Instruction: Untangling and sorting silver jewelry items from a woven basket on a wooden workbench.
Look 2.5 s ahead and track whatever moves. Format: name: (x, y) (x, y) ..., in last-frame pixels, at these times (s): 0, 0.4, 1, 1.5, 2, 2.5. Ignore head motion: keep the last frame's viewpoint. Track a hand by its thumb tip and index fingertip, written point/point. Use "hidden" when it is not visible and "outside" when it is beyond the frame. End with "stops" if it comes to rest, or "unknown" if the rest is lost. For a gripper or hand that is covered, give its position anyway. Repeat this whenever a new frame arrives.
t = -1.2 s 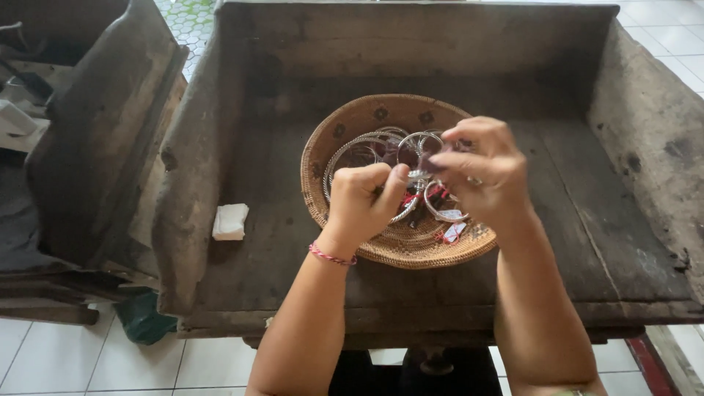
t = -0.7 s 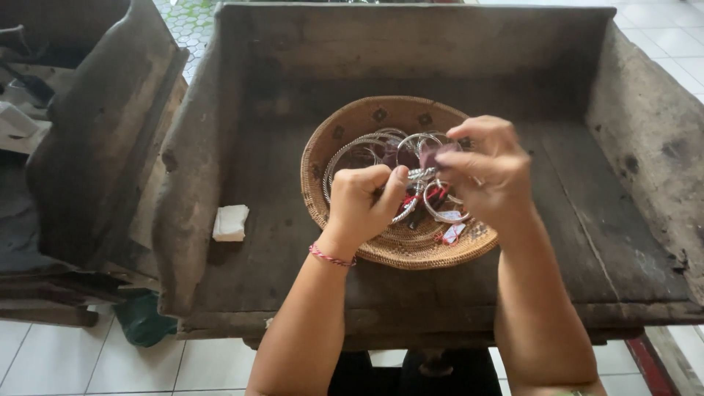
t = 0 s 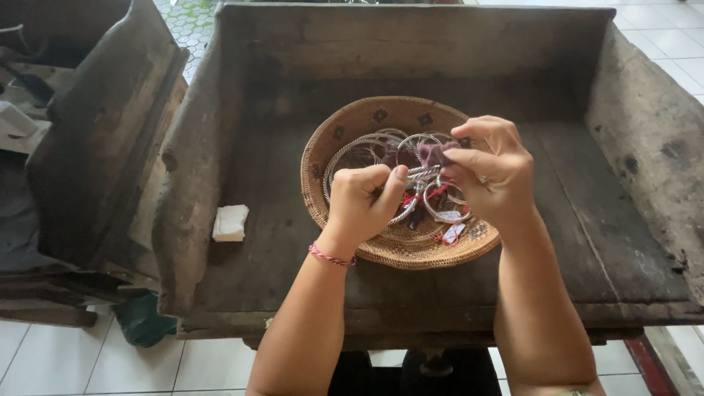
small purple polishing cloth: (437, 153) (434, 151) (423, 169) (435, 153) (413, 174) (436, 158)
left hand: (401, 170)/(393, 200) (403, 172)/(393, 200) (406, 172)/(394, 201) (401, 169)/(392, 198) (403, 172)/(394, 200) (402, 171)/(372, 204)
right hand: (441, 167)/(446, 157) (439, 167)/(444, 159) (426, 178)/(430, 170) (437, 168)/(444, 159) (412, 186)/(416, 178) (433, 168)/(433, 159)

